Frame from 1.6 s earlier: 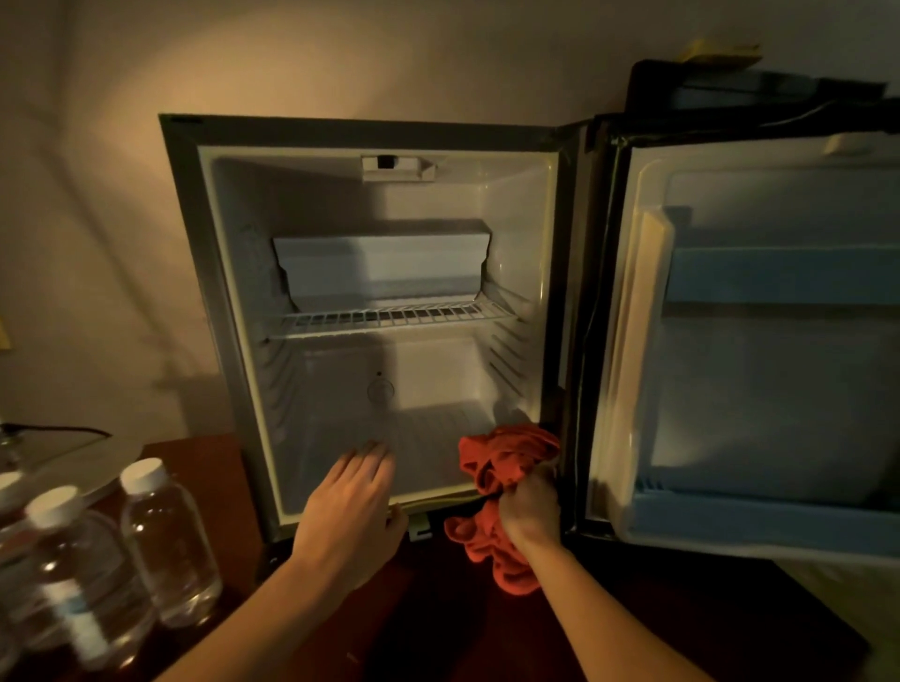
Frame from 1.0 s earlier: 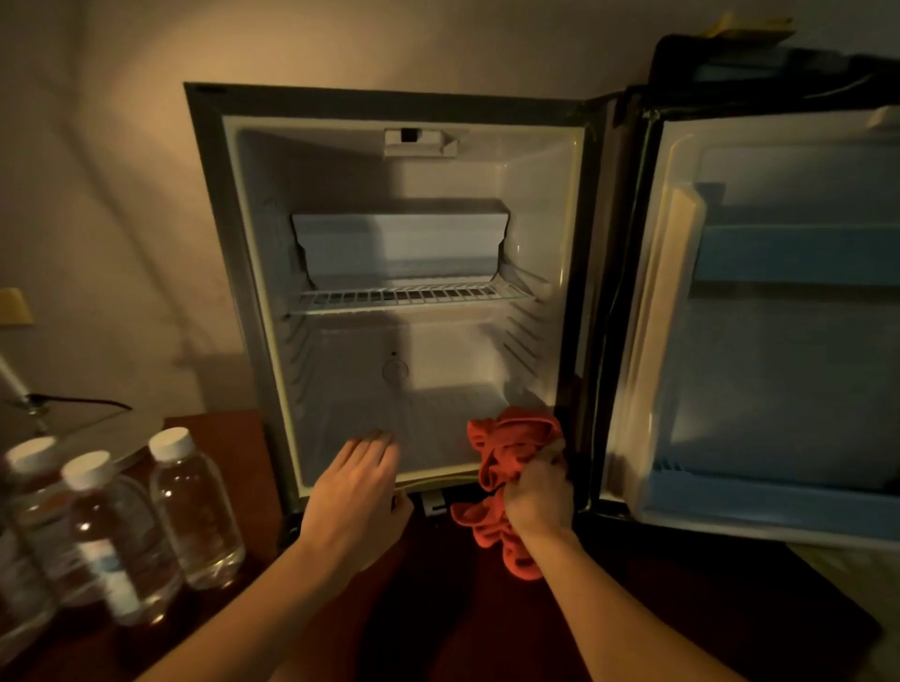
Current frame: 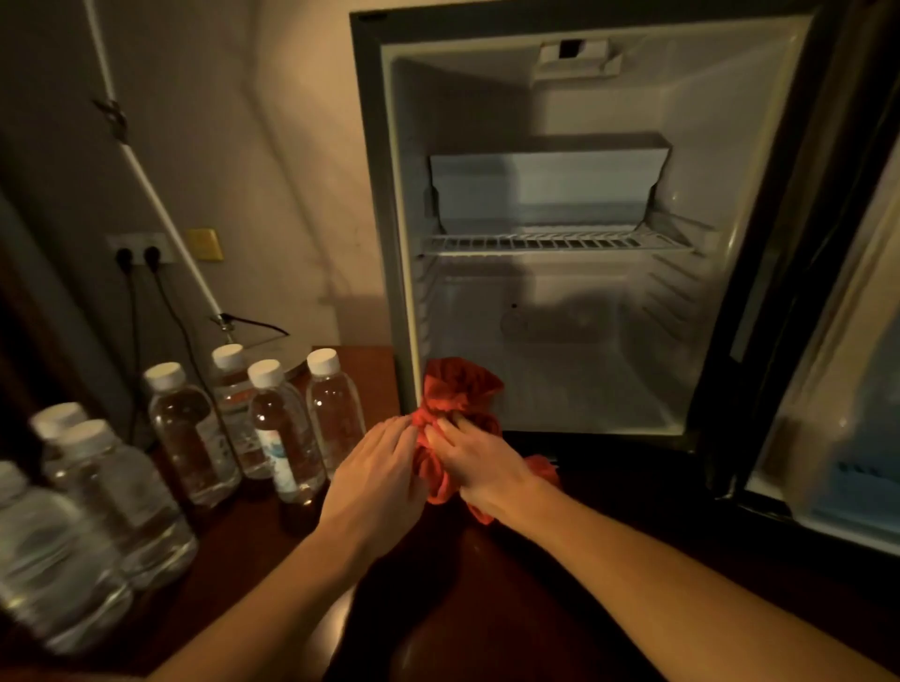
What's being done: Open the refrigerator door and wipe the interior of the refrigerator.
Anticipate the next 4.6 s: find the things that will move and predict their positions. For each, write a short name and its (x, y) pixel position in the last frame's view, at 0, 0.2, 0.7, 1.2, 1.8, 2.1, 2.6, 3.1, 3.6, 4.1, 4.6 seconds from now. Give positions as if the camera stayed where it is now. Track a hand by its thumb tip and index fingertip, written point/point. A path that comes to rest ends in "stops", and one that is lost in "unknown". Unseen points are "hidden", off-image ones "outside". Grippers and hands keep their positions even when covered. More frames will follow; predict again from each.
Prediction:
red cloth: (461, 422) (463, 422) (519, 440) (478, 434) (528, 438) (625, 431) (622, 432) (649, 481) (783, 456) (889, 396) outside
left hand: (428, 467)/(424, 439) (427, 467)/(427, 437) (421, 483)/(420, 433) (415, 458)/(411, 419) (421, 465)/(417, 411) (484, 472)/(482, 417) (512, 447)/(512, 396) (568, 437)/(563, 401) (694, 426)/(696, 363) (705, 436)/(706, 370) (669, 406)/(660, 333)
right hand: (456, 468)/(429, 420) (458, 459)/(457, 460) (550, 453)/(537, 450) (421, 466)/(420, 458) (524, 455)/(514, 447) (673, 515)/(683, 482) (643, 459)/(676, 435) (656, 439)/(643, 397) (800, 408)/(788, 331) outside outside

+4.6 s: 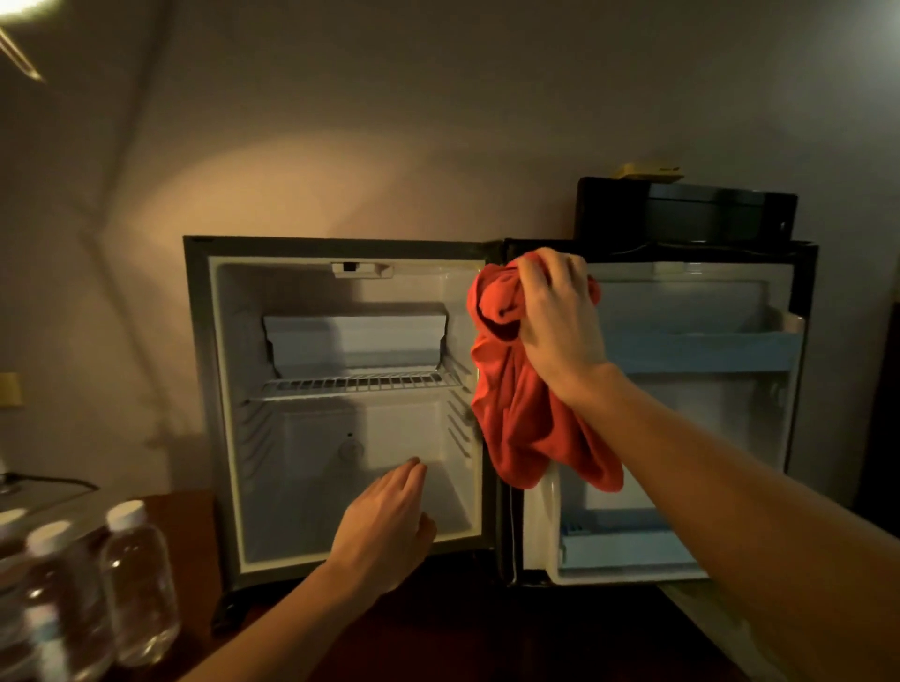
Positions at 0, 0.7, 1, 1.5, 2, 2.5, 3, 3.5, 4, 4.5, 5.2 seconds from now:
red cloth: (527, 387) (519, 423) (514, 372) (504, 540) (488, 619) (490, 609) (572, 599) (679, 305) (609, 318) (734, 327) (807, 346)
mini fridge door with blue shelves: (658, 415) (658, 415) (658, 415) (658, 415) (658, 415) (658, 415) (646, 405) (640, 422) (660, 431) (642, 430) (632, 426)
left hand: (434, 511)/(427, 453) (413, 526)/(410, 470) (423, 503)/(418, 446) (410, 545)/(406, 494) (414, 544)/(407, 494) (414, 551)/(409, 498) (520, 444)/(520, 392) (582, 372)/(593, 319) (588, 381)/(586, 330) (604, 376)/(589, 337) (620, 346)/(609, 347)
right hand: (540, 315)/(525, 267) (514, 365)/(513, 331) (511, 331)/(505, 274) (493, 513)/(498, 448) (497, 605)/(494, 549) (496, 612)/(494, 557) (605, 563)/(602, 515) (651, 240)/(636, 226) (569, 258)/(543, 250) (711, 265)/(693, 239) (810, 291)/(774, 238)

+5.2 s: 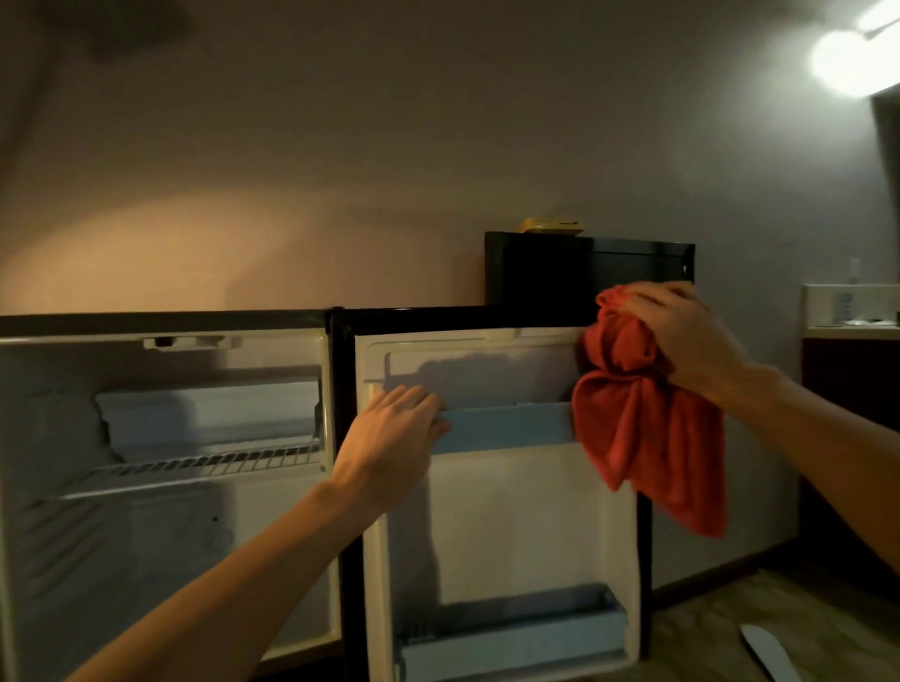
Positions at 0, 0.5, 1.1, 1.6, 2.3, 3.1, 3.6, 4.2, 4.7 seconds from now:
red cloth: (644, 411) (642, 387) (699, 497) (673, 475) (703, 539) outside outside outside outside
mini fridge door with blue shelves: (499, 499) (499, 498) (499, 501) (498, 495) (498, 493) (494, 482) (492, 477) (498, 474) (499, 479)
left hand: (444, 423)/(438, 423) (460, 416)/(452, 425) (454, 417)/(452, 424) (450, 418)/(447, 422) (449, 419)/(444, 417) (450, 431)/(447, 405) (446, 441)/(450, 398) (426, 454)/(451, 396) (427, 449)/(450, 392)
right hand: (641, 354)/(605, 301) (627, 351)/(606, 308) (677, 445)/(673, 396) (663, 419)/(664, 389) (673, 496)/(676, 458) outside/(619, 630) outside/(560, 653) outside outside

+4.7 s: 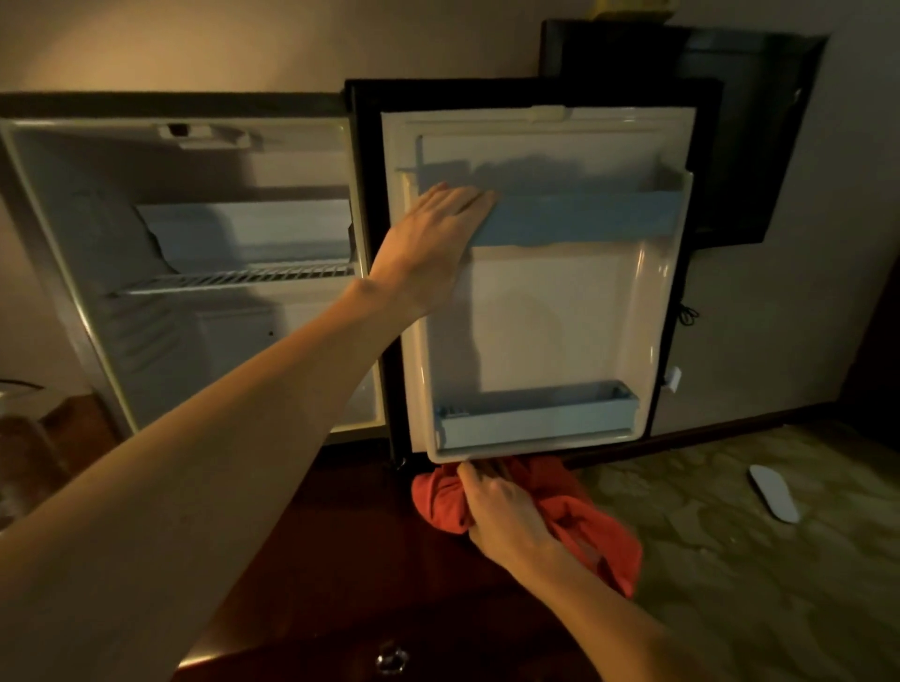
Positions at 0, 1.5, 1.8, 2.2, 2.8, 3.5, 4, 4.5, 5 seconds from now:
red cloth: (534, 509) (671, 480) (680, 469) (674, 472) (522, 408) (422, 464) (294, 503) (274, 471) (275, 456)
mini fridge door with blue shelves: (534, 278) (528, 293) (529, 294) (526, 302) (534, 297) stops
left hand: (459, 244)/(486, 181) (466, 245)/(474, 202) (469, 246)/(478, 199) (471, 247)/(482, 196) (408, 259)/(438, 208) (326, 415)/(336, 375) (225, 489)/(233, 471) (222, 465)/(238, 442) (283, 471)/(282, 432)
right hand: (479, 529)/(467, 475) (697, 480)/(684, 424) (681, 433)/(688, 384) (687, 415)/(674, 404) (498, 378)/(508, 334) (392, 445)/(395, 386) (274, 486)/(267, 441) (248, 427)/(250, 391) (254, 411)/(248, 375)

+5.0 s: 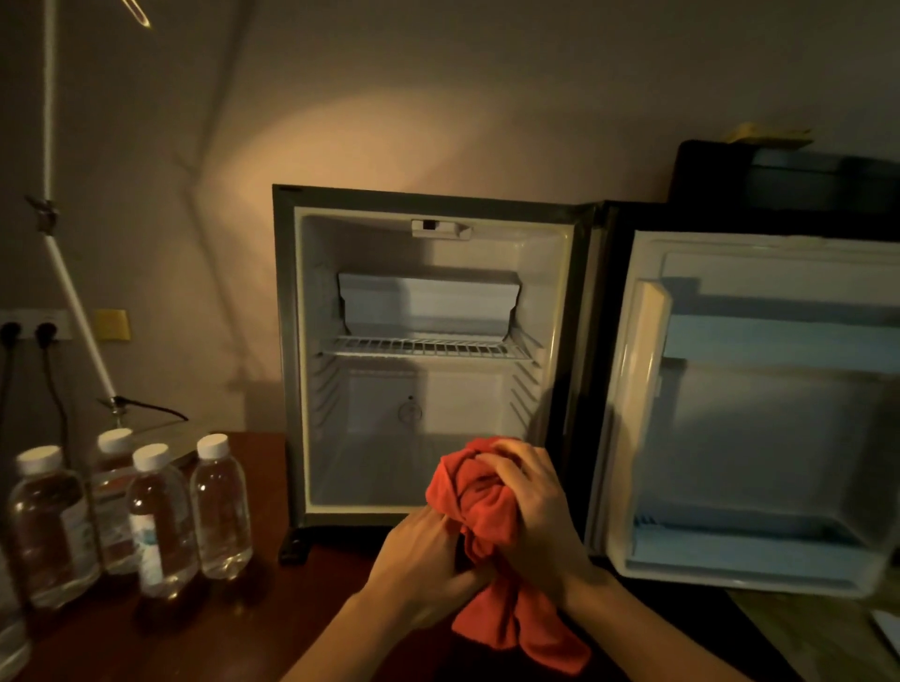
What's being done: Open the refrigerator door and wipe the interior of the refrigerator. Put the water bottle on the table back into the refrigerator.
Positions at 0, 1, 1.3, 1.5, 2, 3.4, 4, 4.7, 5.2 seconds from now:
red cloth: (492, 546) (552, 498) (530, 548) (533, 558) (543, 557) (322, 620) (251, 660) (260, 639) (260, 639)
left hand: (498, 562)/(479, 516) (481, 489)/(477, 463) (453, 504)/(451, 476) (451, 510)/(450, 483) (474, 499)/(471, 470) (234, 596)/(251, 547) (140, 657)/(147, 603) outside outside
right hand: (480, 495)/(474, 455) (540, 418)/(540, 390) (528, 508)/(544, 494) (532, 531)/(539, 530) (519, 511)/(535, 524) outside/(298, 578) outside/(211, 608) outside outside

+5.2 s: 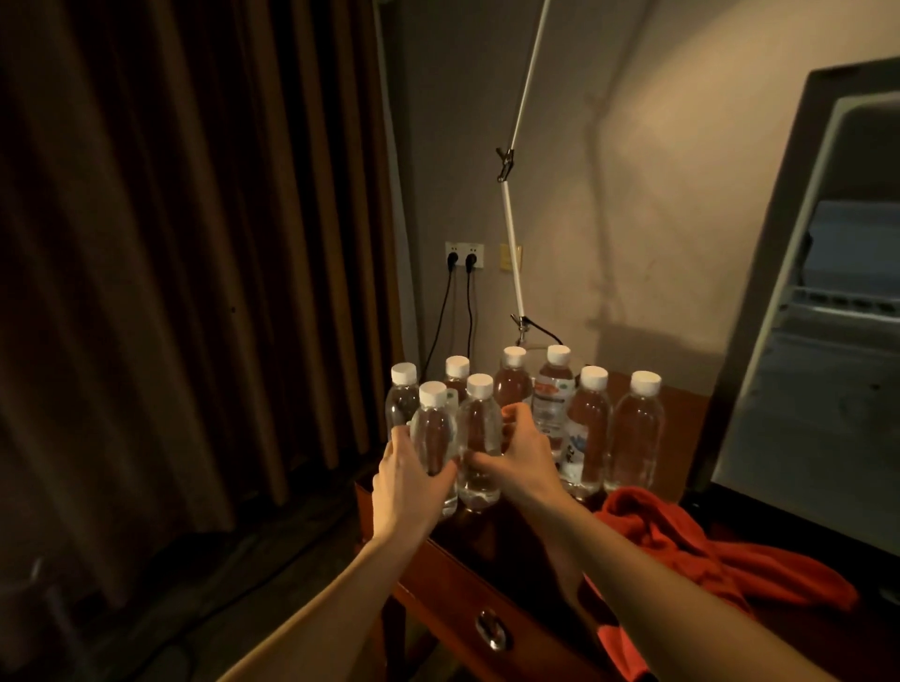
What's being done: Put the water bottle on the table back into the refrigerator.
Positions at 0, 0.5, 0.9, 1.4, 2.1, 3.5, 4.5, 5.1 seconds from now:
clear water bottle with white cap: (435, 450) (560, 441) (829, 441) (822, 388) (810, 378) (811, 365) stops
clear water bottle with white cap: (480, 443) (653, 467) outside (894, 405) (876, 397) (876, 383) stops
water bottle with blue and white label: (585, 435) (585, 435) (585, 435) (585, 435) (585, 435) (586, 432) (867, 412) (798, 398)
clear water bottle with white cap: (636, 436) (636, 436) (636, 436) (636, 436) (636, 436) (636, 432) outside (871, 416)
left hand: (459, 456)/(421, 431) (592, 453)/(544, 416) (887, 462)/(804, 413) (853, 393)/(807, 390) (830, 409)/(779, 384) (614, 462)/(582, 431) outside/(856, 432) (823, 428)/(779, 393)
right hand: (461, 459)/(491, 421) (627, 478)/(672, 440) (891, 464)/outside (867, 411)/outside (864, 403)/outside (610, 454)/(638, 426) (895, 449)/outside (842, 430)/(893, 406)

